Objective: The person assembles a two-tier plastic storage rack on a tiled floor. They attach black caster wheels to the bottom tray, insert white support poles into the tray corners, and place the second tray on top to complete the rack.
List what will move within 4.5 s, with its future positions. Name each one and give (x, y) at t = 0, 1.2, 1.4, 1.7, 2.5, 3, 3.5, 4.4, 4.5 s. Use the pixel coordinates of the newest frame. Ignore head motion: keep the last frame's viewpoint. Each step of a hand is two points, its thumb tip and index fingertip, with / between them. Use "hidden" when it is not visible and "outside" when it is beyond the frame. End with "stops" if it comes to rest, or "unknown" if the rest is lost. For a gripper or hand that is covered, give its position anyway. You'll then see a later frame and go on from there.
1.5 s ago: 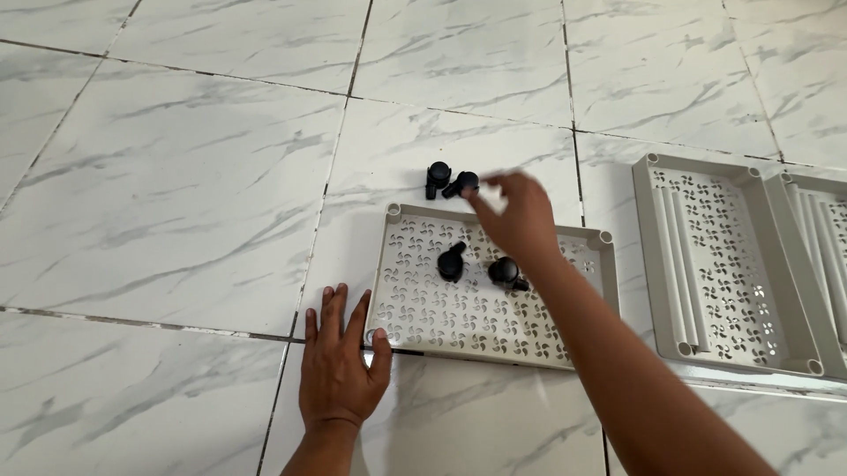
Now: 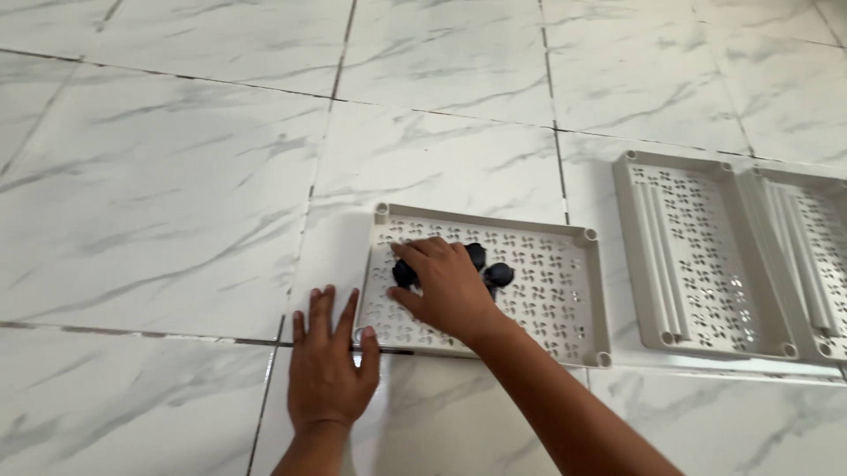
gray perforated plastic tray: (484, 286) (610, 232) (620, 231) (629, 234) outside stops
black caster wheel: (404, 272) (552, 152) stops
left hand: (370, 327)/(355, 289) (387, 326)/(347, 280) (385, 325)/(346, 279) (391, 322)/(350, 277) (588, 333)/(563, 292) outside outside (624, 342)/(596, 292) (594, 326)/(569, 285)
right hand: (391, 292)/(397, 247) (497, 271)/(515, 257) (498, 269)/(517, 255) (498, 268)/(517, 256) outside outside outside outside outside

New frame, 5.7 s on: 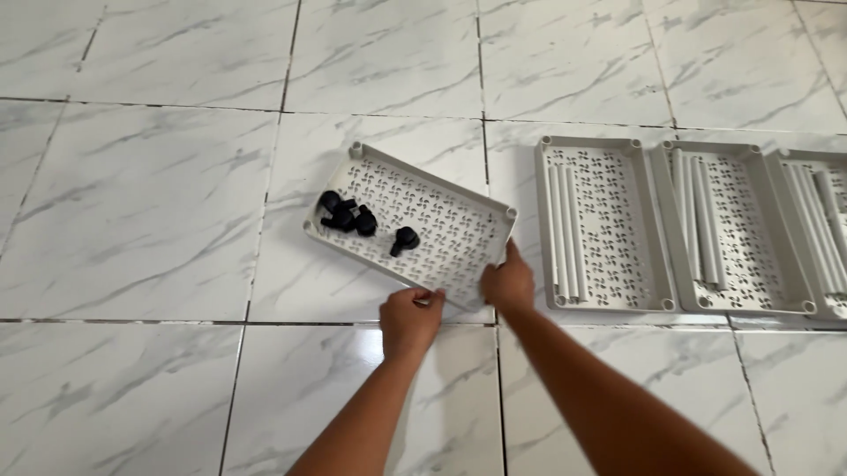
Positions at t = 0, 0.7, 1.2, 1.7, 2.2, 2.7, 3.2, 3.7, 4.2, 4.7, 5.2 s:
gray perforated plastic tray: (410, 226) (387, 232) (377, 254) stops
black caster wheel: (340, 219) (340, 219) (340, 219) (340, 219) (340, 219) (340, 219) (340, 219) (340, 219) (340, 219) (340, 219) (266, 272)
black caster wheel: (365, 222) (365, 222) (365, 222) (365, 222) (365, 222) (365, 222) (365, 222) (321, 269) (442, 173) (428, 172) (428, 172)
black caster wheel: (405, 239) (405, 239) (405, 239) (405, 239) (405, 239) (405, 166) (384, 177) stops
left hand: (437, 296)/(425, 300) (294, 283)/(291, 261) (296, 286)/(293, 263) (297, 290)/(286, 264) (295, 288)/(283, 266) (295, 290)/(283, 268) (288, 294)/(278, 258) stops
right hand: (491, 269)/(507, 234) (481, 280)/(499, 248) (483, 279)/(499, 245) (482, 291)/(497, 252) (418, 272)/(435, 247) (397, 173)/(409, 155) (365, 183)/(381, 152) (338, 285)/(339, 259) (441, 188)/(453, 168) (359, 254)/(372, 220) (312, 297)/(318, 273)

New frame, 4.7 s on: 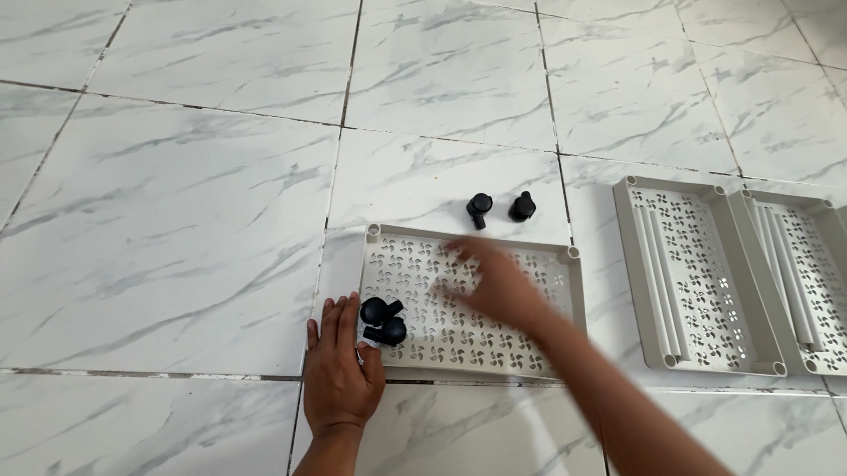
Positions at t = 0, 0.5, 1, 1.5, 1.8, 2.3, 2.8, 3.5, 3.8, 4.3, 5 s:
black caster wheel: (390, 332) (386, 327) (418, 211) (437, 129) (433, 130) (422, 183) (435, 201) stops
left hand: (359, 342)/(350, 295) (360, 342)/(351, 295) (358, 345)/(348, 295) (360, 347)/(350, 296) (362, 346)/(351, 296) (362, 347)/(351, 298) (360, 345)/(352, 296) (360, 342)/(350, 294) (366, 325)/(345, 280) (358, 228)/(354, 257) (357, 341)/(343, 317)
right hand: (442, 295)/(451, 254) (393, 347)/(395, 316) (422, 228)/(437, 213) (422, 151)/(435, 120) (422, 140)/(433, 119) (419, 194)/(413, 176) (377, 321)/(369, 271) (394, 190)/(408, 163) (575, 250)/(586, 241) (578, 244)/(568, 278) (564, 359)/(576, 319)

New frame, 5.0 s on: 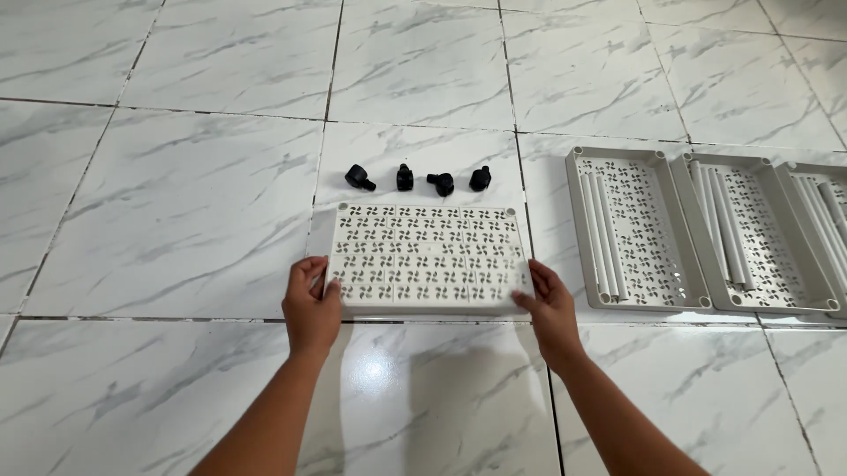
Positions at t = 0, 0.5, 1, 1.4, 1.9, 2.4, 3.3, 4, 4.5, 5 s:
black caster wheel: (480, 178) (480, 178) (480, 178) (480, 178) (486, 152) (521, 195) (509, 199) stops
black caster wheel: (442, 184) (442, 184) (442, 184) (442, 184) (442, 184) (442, 184) (442, 184) (442, 184) (445, 164) (422, 169)
left hand: (335, 282)/(324, 263) (379, 307)/(330, 265) (372, 308)/(325, 268) (373, 306)/(328, 266) (370, 305)/(326, 266) (370, 307)/(326, 267) (370, 305)/(328, 267) (368, 311)/(327, 269) stops
right hand: (516, 295)/(530, 264) (507, 290)/(519, 261) (502, 286)/(515, 256) (507, 186)/(512, 185) (477, 163)/(497, 155) (522, 201)/(532, 187) (517, 208)/(540, 201) (470, 162)/(482, 156) (438, 174)/(459, 165) (420, 174)/(425, 178)

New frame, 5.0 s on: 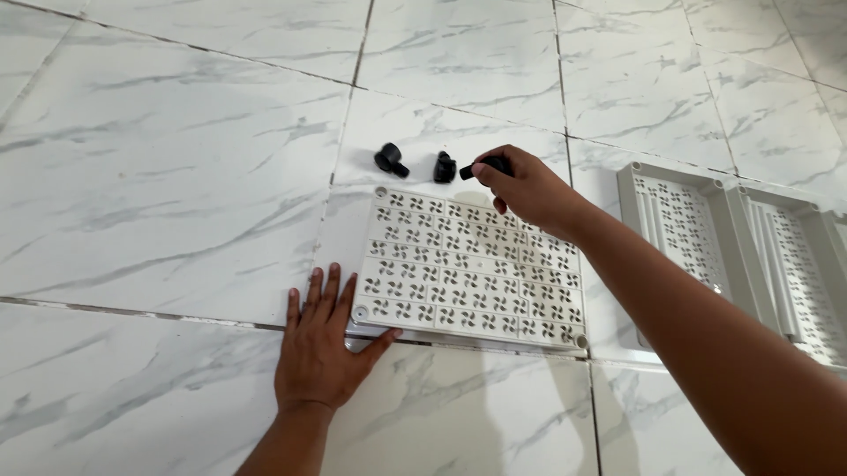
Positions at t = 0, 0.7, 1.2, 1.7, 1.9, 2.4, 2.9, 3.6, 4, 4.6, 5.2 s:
black caster wheel: (445, 168) (445, 168) (445, 168) (445, 168) (445, 168) (445, 168) (445, 168) (419, 156) (386, 174) (379, 177) (383, 181)
black caster wheel: (490, 167) (597, 334) (592, 339) (586, 336) (588, 332) (603, 340) stops
right hand: (481, 172)/(480, 177) (590, 343)/(600, 337) (588, 345)/(608, 340) (567, 343)/(578, 310) (561, 334)/(566, 323) (566, 229)/(570, 230) (517, 176)/(515, 129) (415, 164)/(415, 151) (384, 185)/(384, 159) (374, 185)/(401, 179) (368, 187)/(401, 179)

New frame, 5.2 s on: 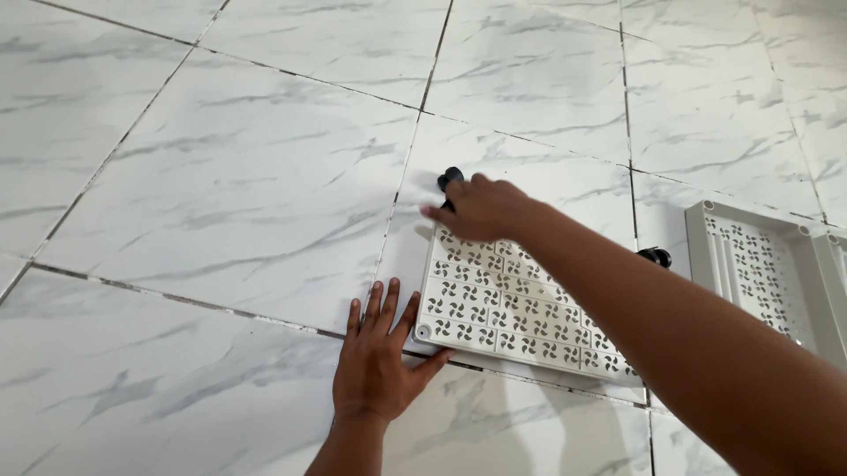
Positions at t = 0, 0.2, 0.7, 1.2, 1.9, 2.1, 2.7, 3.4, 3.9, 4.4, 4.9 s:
gray perforated plastic tray: (532, 294) (532, 294) (532, 294) (532, 294) (532, 294) (532, 294) (547, 301) (585, 230) (570, 272) stops
black caster wheel: (450, 178) (450, 178) (477, 180) (437, 323) (428, 329) (428, 331) (427, 336) (427, 336) hidden hidden hidden
left hand: (451, 350)/(414, 288) (451, 349)/(414, 286) (452, 352)/(414, 292) (451, 354)/(416, 292) (431, 350)/(417, 292) (418, 351)/(422, 290) (452, 282)/(411, 261) (427, 186)/(445, 183) (462, 252)/(455, 222) (452, 238)/(445, 235) (454, 238)/(452, 235)
right hand: (433, 211)/(464, 204) (438, 149)/(459, 148) (487, 183)/(486, 159) (439, 346)/(426, 308) (431, 353)/(438, 334) (421, 353)/(430, 353) (626, 319)/(648, 328) (733, 277)/(688, 262) (677, 311)/(674, 292) (676, 303)/(670, 300) (574, 258)/(581, 254)

